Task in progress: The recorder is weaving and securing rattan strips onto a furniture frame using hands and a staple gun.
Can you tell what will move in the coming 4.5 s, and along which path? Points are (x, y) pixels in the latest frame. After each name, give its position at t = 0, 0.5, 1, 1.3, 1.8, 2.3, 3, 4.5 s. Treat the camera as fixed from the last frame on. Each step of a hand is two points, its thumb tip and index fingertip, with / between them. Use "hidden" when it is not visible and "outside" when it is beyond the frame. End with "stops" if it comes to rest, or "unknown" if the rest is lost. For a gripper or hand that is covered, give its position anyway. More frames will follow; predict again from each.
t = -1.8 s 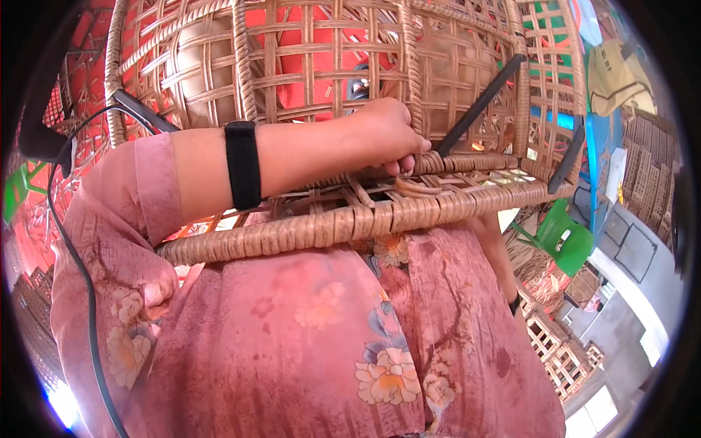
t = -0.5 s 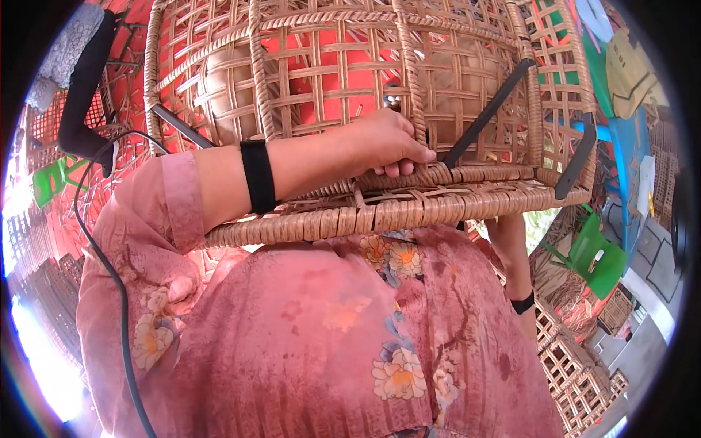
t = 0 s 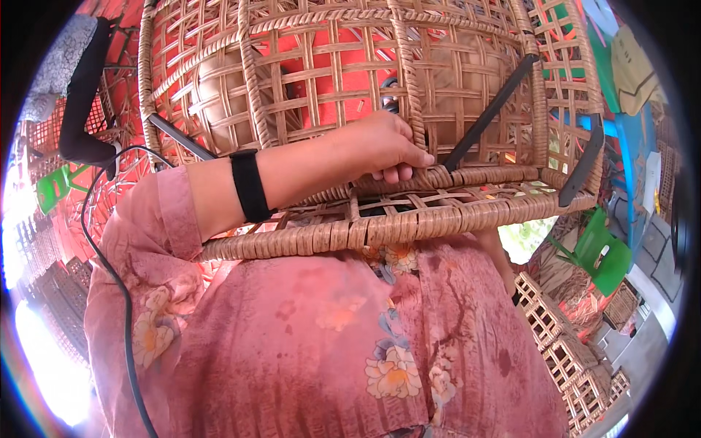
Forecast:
woven rattan basket frame: (350, 93) (357, 97) (348, 109) (341, 117) (329, 68) (300, 14) (196, 137) (170, 41)
left hand: (432, 161)/(415, 167) (429, 156)/(416, 166) (425, 140)/(412, 157) (420, 160)/(408, 174) (354, 269)/(349, 233) (333, 301)/(325, 251) (306, 272)/(270, 231) outside
right hand: (457, 203)/(455, 189) (453, 212)/(451, 198) (448, 220)/(445, 204) (447, 223)/(443, 208) (442, 215)/(437, 199) (438, 211)/(432, 196) (422, 182)/(406, 168) outside/(293, 20)

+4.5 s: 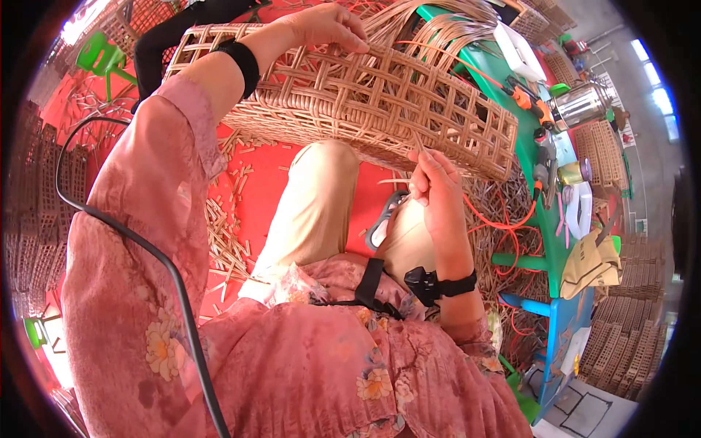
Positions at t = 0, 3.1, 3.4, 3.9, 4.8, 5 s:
woven rattan basket frame: (345, 96) (359, 103) (354, 103) (353, 112) (370, 116) (369, 119)
thin rattan binding strip: (414, 175) (389, 173) hidden hidden (381, 224) (382, 220)
right hand: (428, 154)/(412, 158) (390, 165)/(375, 167) (389, 164)/(375, 165) (397, 174)/(384, 179) (536, 154)/(540, 151) (541, 159)/(551, 158)

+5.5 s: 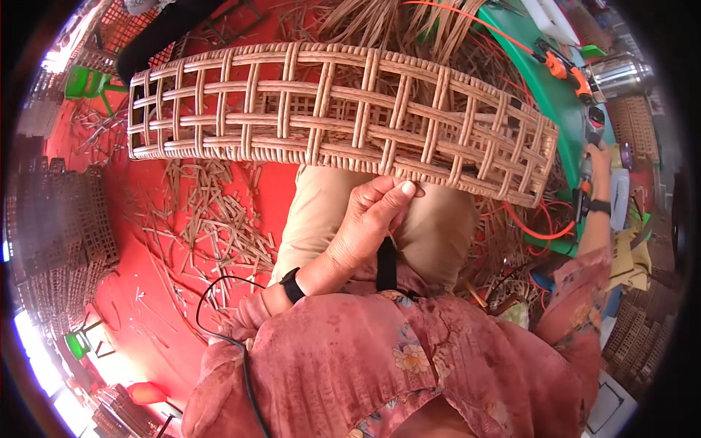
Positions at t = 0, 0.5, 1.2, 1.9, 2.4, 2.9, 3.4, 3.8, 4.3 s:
woven rattan basket frame: (337, 112) (319, 109) (302, 97) (297, 91) (298, 93) (346, 113) (394, 117) stops
grey pneumatic staple gun: (592, 142) (565, 270) (480, 252) (471, 228) (483, 212) (587, 229) (575, 152) (561, 107) (560, 111)
thin rattan binding strip: (392, 230) hidden hidden hidden hidden hidden (389, 248) (387, 245) (384, 242)
left hand: (408, 187)/(419, 199) (410, 178)/(420, 188) (415, 180)/(424, 190) (418, 184)/(423, 197) (418, 183)/(425, 193) (402, 172)/(410, 194) (385, 175)/(378, 191) (362, 174)/(359, 201) (364, 174)/(365, 199)
right hand: (587, 145)/(591, 140) (556, 278)/(565, 268) (470, 273)/(483, 246) (482, 268)/(492, 249) (495, 258)/(506, 229) (578, 245)/(581, 237) (565, 155)/(586, 144) (548, 104)/(563, 99) (583, 170)/(583, 173)

